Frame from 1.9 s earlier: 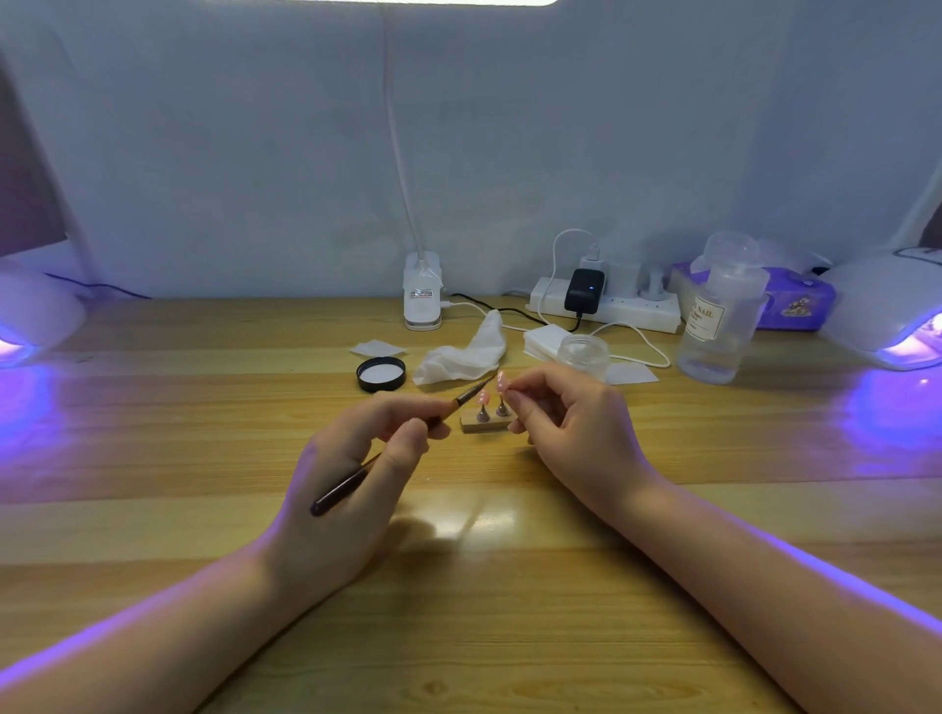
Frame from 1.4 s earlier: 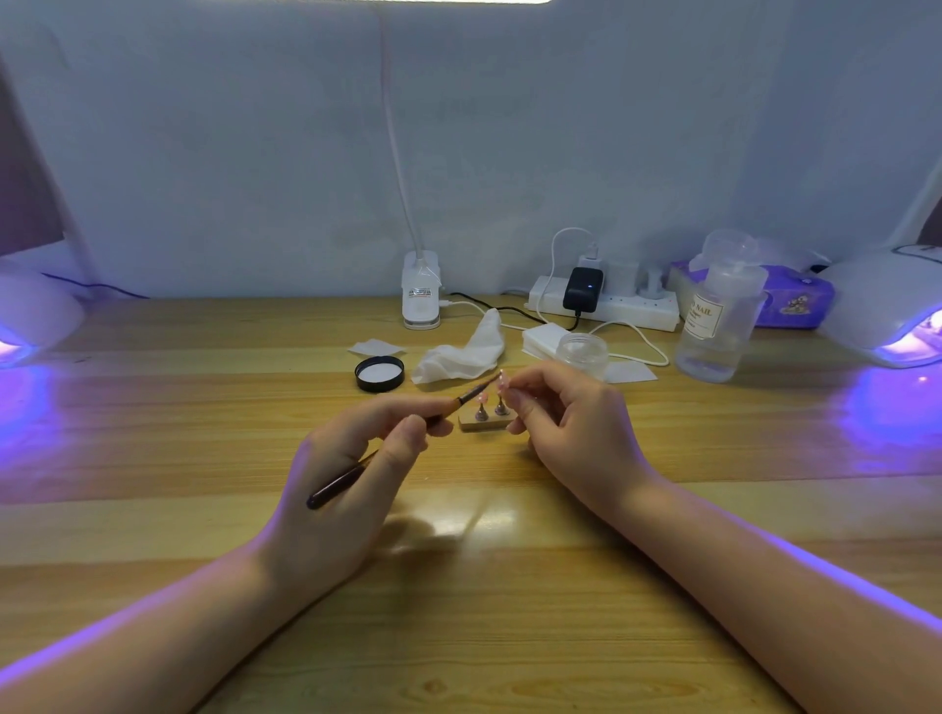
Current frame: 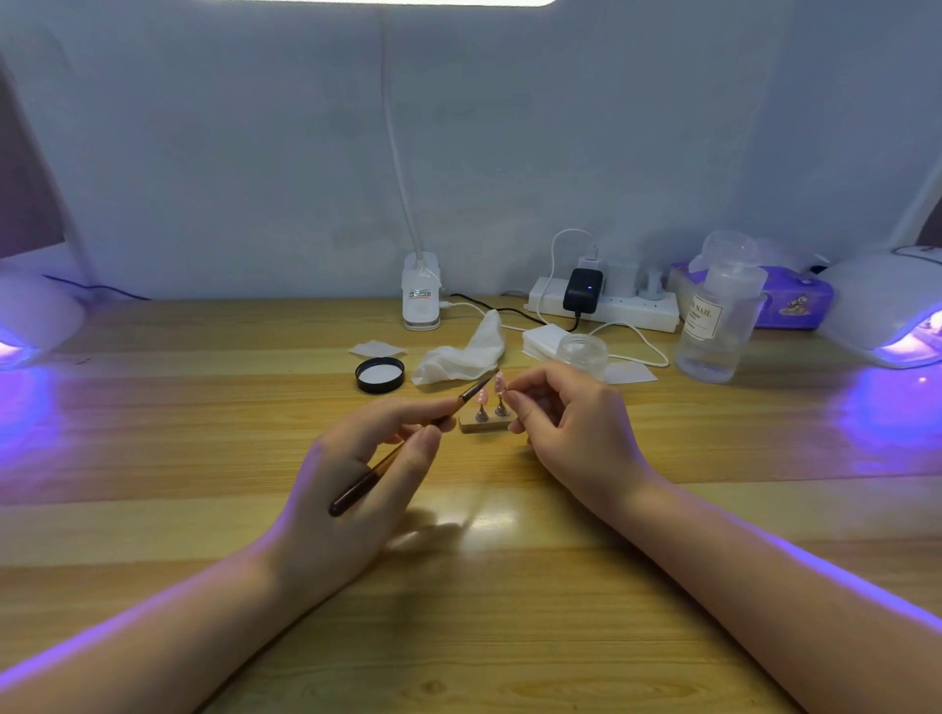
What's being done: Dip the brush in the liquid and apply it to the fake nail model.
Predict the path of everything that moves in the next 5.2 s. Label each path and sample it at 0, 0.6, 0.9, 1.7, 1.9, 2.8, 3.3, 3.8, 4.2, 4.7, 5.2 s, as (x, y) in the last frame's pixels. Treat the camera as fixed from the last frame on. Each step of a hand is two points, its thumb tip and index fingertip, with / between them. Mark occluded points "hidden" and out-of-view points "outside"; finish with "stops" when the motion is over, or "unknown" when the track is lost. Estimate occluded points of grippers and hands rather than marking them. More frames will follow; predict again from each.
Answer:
brown nail art brush: (414, 442) (423, 441) (408, 450) (403, 461) (411, 433) (403, 441) (410, 434) (418, 444) (415, 442) (395, 440) (398, 442)
pink fake nail on metal peg: (503, 389) (502, 389) (505, 386) (506, 385) (503, 385) (507, 382) (499, 387) (500, 387) (500, 386) (520, 377) (520, 397)
left hand: (435, 431)/(460, 399) (444, 437)/(468, 397) (430, 434)/(456, 413) (423, 438)/(453, 419) (428, 427)/(450, 396) (416, 420)/(451, 412) (425, 425)/(447, 393) (441, 438)/(458, 406) (439, 434)/(457, 406) (412, 420)/(440, 400) (420, 425)/(443, 404)
right hand: (510, 394)/(503, 388) (508, 396)/(501, 387) (513, 391)/(505, 385) (510, 393)/(504, 387) (508, 393)/(502, 387) (508, 396)/(499, 384) (503, 396)/(498, 388) (507, 394)/(501, 386) (507, 393)/(503, 385) (516, 380)/(514, 383) (512, 394)/(523, 408)

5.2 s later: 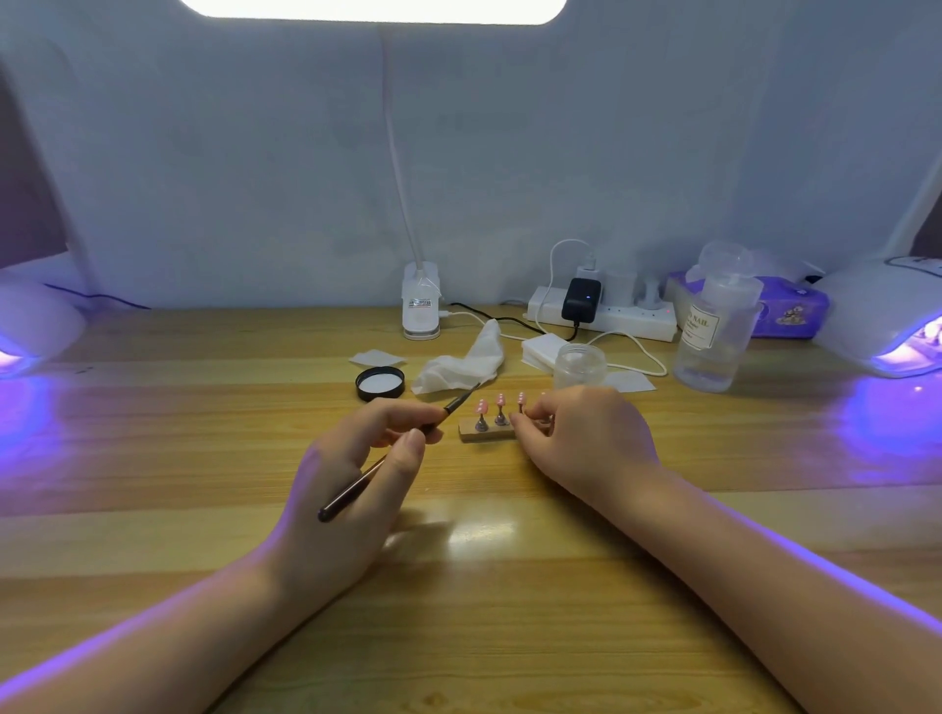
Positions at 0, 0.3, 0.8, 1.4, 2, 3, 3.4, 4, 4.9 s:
brown nail art brush: (399, 452) (398, 449) (402, 452) (404, 450) (370, 389) (578, 320) (570, 307) (545, 288) (551, 314)
left hand: (421, 435)/(443, 414) (421, 431)/(442, 411) (421, 434)/(446, 413) (430, 436)/(448, 416) (411, 373)/(416, 354) (581, 330)/(576, 337) (574, 308)/(570, 323) (550, 284)/(551, 303) (562, 313)/(565, 325)
right hand: (512, 403)/(523, 417) (588, 352)/(606, 308) (569, 397)/(604, 327) (573, 396)/(615, 327) (507, 405)/(534, 382) (483, 439)/(499, 441) (484, 441)/(503, 442) (486, 438)/(503, 440) (489, 438)/(512, 446)

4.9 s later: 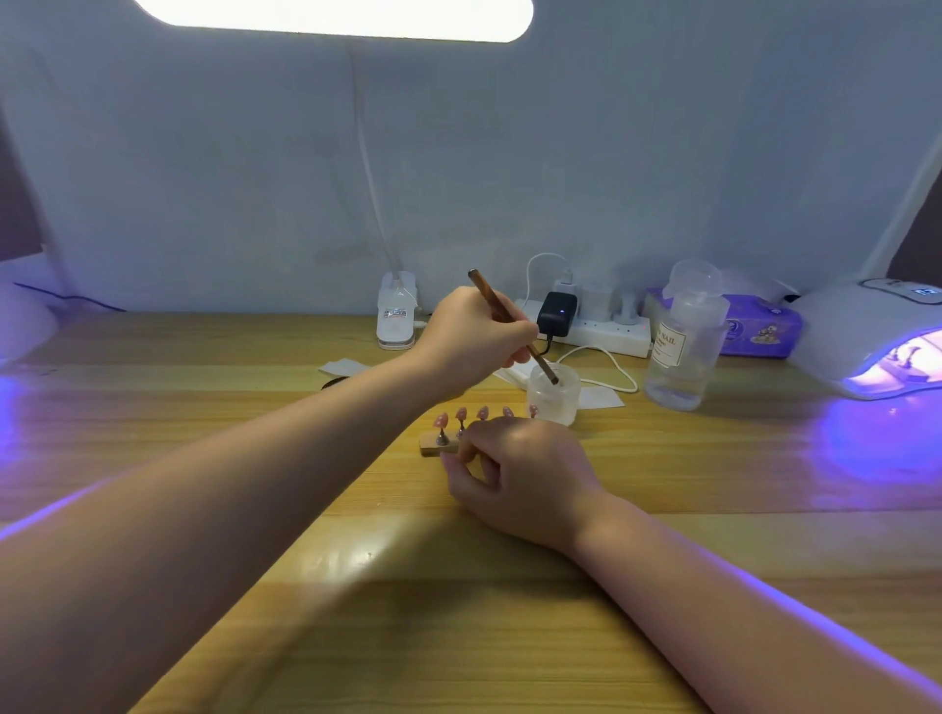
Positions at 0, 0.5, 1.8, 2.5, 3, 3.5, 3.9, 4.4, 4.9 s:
brown nail art brush: (515, 328) (499, 324) (361, 417) (383, 446) stops
left hand: (526, 328)/(530, 340) (512, 320)/(514, 331) (377, 397)/(407, 389) (409, 426)/(435, 413) (419, 429)/(444, 411) (424, 431)/(445, 409) (412, 428)/(438, 413) (409, 424)/(438, 411) (415, 430)/(441, 413)
right hand: (445, 453)/(470, 462) (451, 451)/(474, 458) (470, 418)/(476, 417) (486, 413)/(479, 408) stops

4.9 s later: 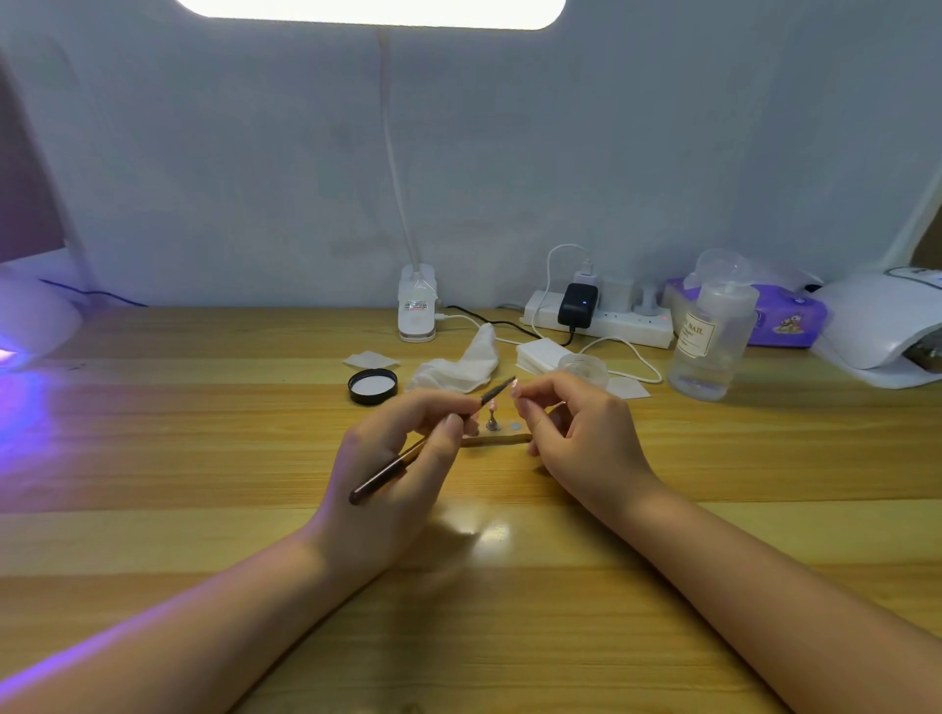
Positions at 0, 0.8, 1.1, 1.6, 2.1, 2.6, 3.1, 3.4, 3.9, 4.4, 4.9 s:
brown nail art brush: (431, 439) (431, 456) (414, 429) (415, 426) (410, 423) (412, 424) (417, 430) (418, 432) (427, 435) (447, 443) (448, 439)
pink fake nail on metal peg: (518, 392) (522, 390) (519, 394) (511, 411) stops
left hand: (456, 420)/(479, 404) (458, 431)/(484, 428) (440, 408)/(458, 392) (437, 405)/(458, 388) (430, 406)/(453, 388) (433, 407)/(453, 389) (440, 412)/(464, 398) (445, 413)/(468, 398) (450, 416)/(473, 397) (471, 430)/(491, 403) (472, 427)/(491, 402)
right hand: (520, 400)/(510, 391) (523, 396)/(517, 390) (517, 401)/(511, 396) (510, 408)/(510, 410) (519, 414)/(533, 425) (526, 416)/(534, 422) (523, 408)/(529, 421) (521, 410)/(519, 411) (525, 413)/(520, 409) (526, 401)/(517, 387) (527, 401)/(518, 389)

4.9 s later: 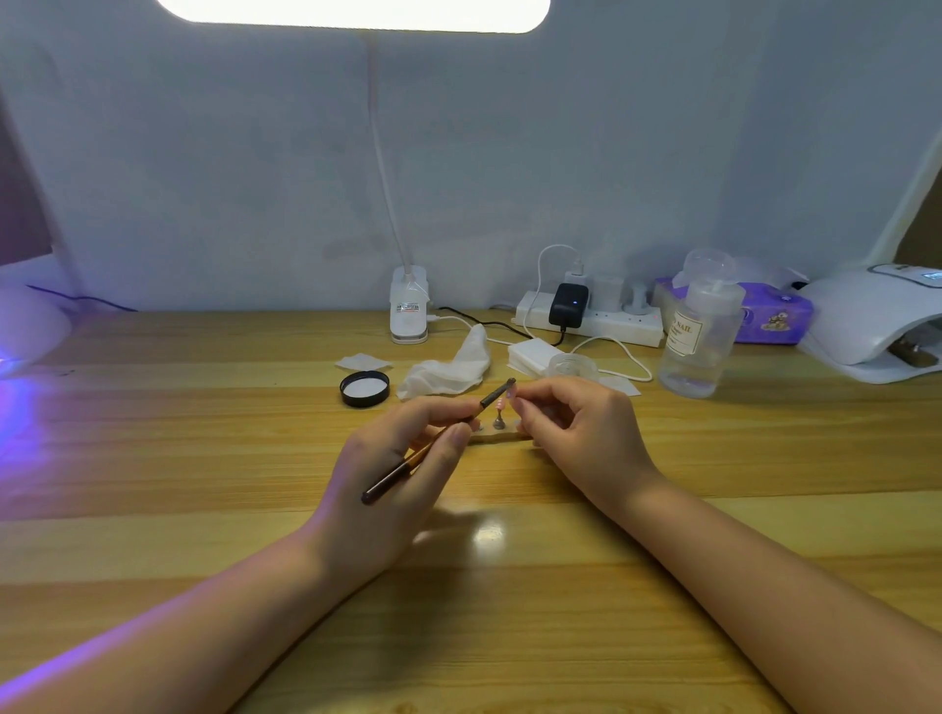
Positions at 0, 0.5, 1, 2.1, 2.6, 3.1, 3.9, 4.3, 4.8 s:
left hand: (462, 428)/(481, 403) (463, 424)/(476, 402) (467, 423)/(478, 397) (464, 431)/(479, 415) (464, 434)/(481, 419) (468, 433)/(483, 409) (453, 427)/(476, 410) (450, 434)/(470, 424) (450, 432)/(469, 421)

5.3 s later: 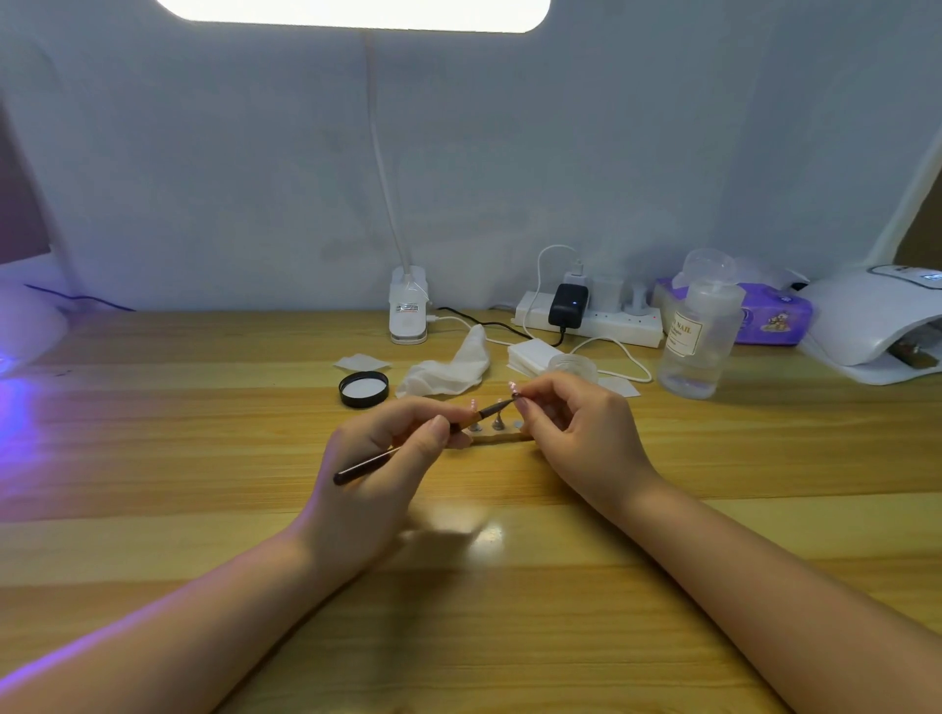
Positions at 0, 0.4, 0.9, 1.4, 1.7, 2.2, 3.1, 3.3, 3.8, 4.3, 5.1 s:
brown nail art brush: (424, 439) (426, 430) (416, 447) (418, 444) (432, 444) (428, 444) (427, 442) (423, 433) (436, 436) (431, 457) (443, 445)
left hand: (442, 424)/(473, 413) (440, 417)/(465, 402) (436, 429)/(459, 425) (437, 426)/(461, 419) (458, 431)/(476, 416) (453, 430)/(472, 417) (450, 427)/(475, 414) (440, 414)/(467, 402) (463, 423)/(486, 414) (453, 438)/(477, 427) (464, 433)/(482, 415)

